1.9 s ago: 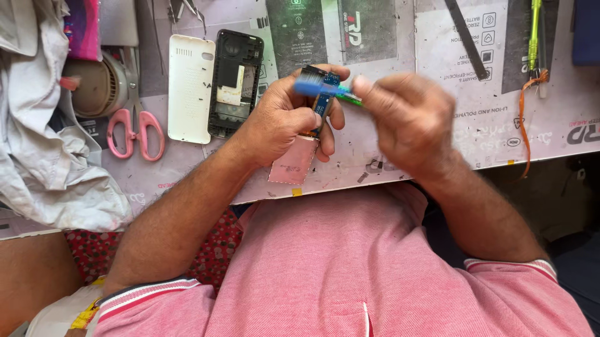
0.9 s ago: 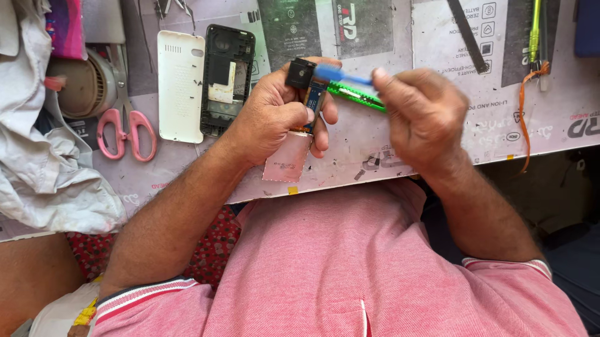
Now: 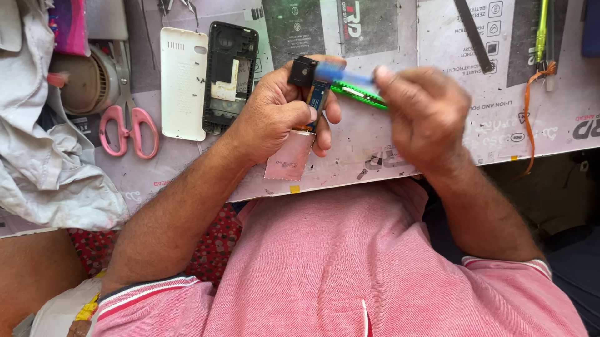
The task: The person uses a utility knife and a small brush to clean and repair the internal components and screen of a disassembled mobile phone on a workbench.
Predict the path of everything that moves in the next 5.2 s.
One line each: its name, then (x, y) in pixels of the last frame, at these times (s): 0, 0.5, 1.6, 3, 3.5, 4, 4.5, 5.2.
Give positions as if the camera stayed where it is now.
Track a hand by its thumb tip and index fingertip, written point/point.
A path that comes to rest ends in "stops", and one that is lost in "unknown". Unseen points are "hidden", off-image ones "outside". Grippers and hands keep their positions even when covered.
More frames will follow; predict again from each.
blue toothbrush: (365, 80) (358, 86) (357, 87) (434, 39) stops
green utility knife: (369, 98) (369, 98) (369, 98) (427, 50) (430, 33) (385, 44) (374, 53) (368, 53)
left hand: (308, 117)/(338, 64) (306, 115)/(335, 62) (305, 118)/(335, 64) (311, 125)/(346, 80) (319, 121)/(354, 81) (317, 113)/(349, 75) stops
right hand: (378, 87)/(371, 72) (379, 91)/(370, 77) (375, 91)/(366, 77) (402, 108)/(425, 74) (388, 95)/(410, 70) (368, 96)/(377, 79) (355, 99)/(367, 82) (352, 99)/(363, 83)

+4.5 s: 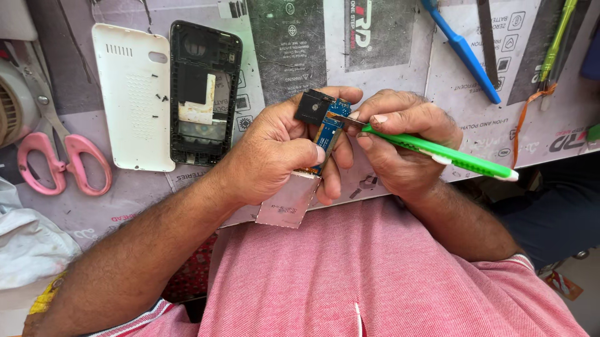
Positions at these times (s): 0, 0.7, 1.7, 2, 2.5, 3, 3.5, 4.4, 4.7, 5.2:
green utility knife: (431, 150) (428, 150) (427, 152) (420, 160) (417, 163) (419, 160) (420, 157) (423, 157) stops
right hand: (361, 133)/(382, 123) (356, 133)/(377, 123) (357, 134)/(378, 124) (353, 137)/(373, 129) (350, 140)/(371, 130) (351, 138)/(372, 129) (352, 134)/(372, 126) stops

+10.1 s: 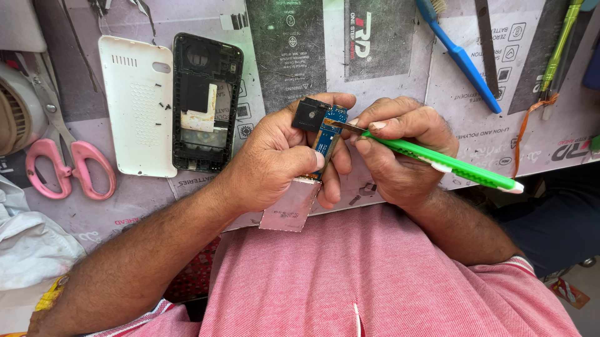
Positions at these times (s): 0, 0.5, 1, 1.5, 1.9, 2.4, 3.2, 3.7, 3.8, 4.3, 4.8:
green utility knife: (432, 157) (436, 157) (436, 158) (437, 155) (438, 155) (439, 153) (441, 154) (444, 154) (444, 154) (445, 154) (452, 169)
left hand: (318, 161)/(350, 102) (317, 161)/(351, 101) (318, 160)/(351, 101) (319, 158)/(352, 101) (318, 158)/(352, 100) (318, 158)/(351, 100) (318, 157)/(352, 99) (317, 157)/(351, 98) (317, 157)/(351, 98) (317, 160)/(351, 101) (310, 170)/(345, 117)
right hand: (360, 137)/(380, 128) (364, 138)/(383, 129) (363, 138)/(384, 130) (363, 136)/(384, 128) (365, 137)/(385, 128) (365, 135)/(386, 126) (367, 134)/(388, 127) (369, 135)/(389, 127) (369, 135)/(388, 127) (370, 135)/(389, 130) (389, 135)/(414, 128)

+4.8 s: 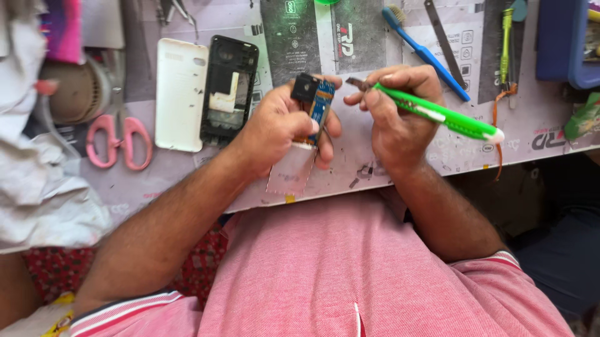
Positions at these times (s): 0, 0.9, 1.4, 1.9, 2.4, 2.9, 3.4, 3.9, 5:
green utility knife: (427, 110) (450, 164) (454, 136) (460, 105) (433, 106) (423, 90) (418, 81) stops
blue phone circuit board with attached screen: (306, 140) (293, 167) (303, 156) (309, 153) stops
left hand: (311, 126)/(337, 84) (309, 150)/(343, 128) (320, 135)/(346, 117) (327, 129)/(350, 113) (329, 127)/(350, 119) (329, 129)/(347, 126) (328, 128)/(342, 137) stops
right hand: (372, 91)/(391, 82) (391, 132)/(406, 129) (393, 111)/(408, 105) (392, 103)/(405, 88) (364, 108)/(378, 92) (361, 108)/(372, 97) (357, 107)/(369, 97) (355, 109)/(369, 100) (353, 110)/(366, 101)

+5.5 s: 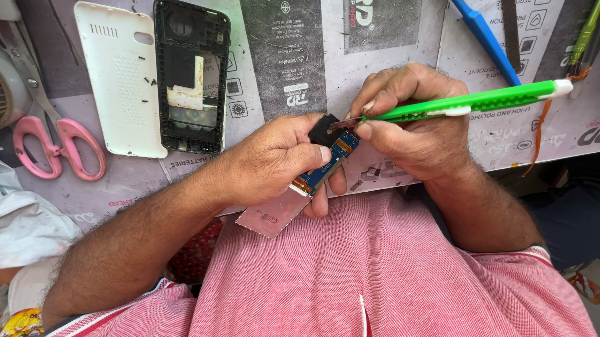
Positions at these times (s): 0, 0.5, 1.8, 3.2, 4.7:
green utility knife: (451, 105) (453, 111) (452, 106) (455, 113) (461, 118)

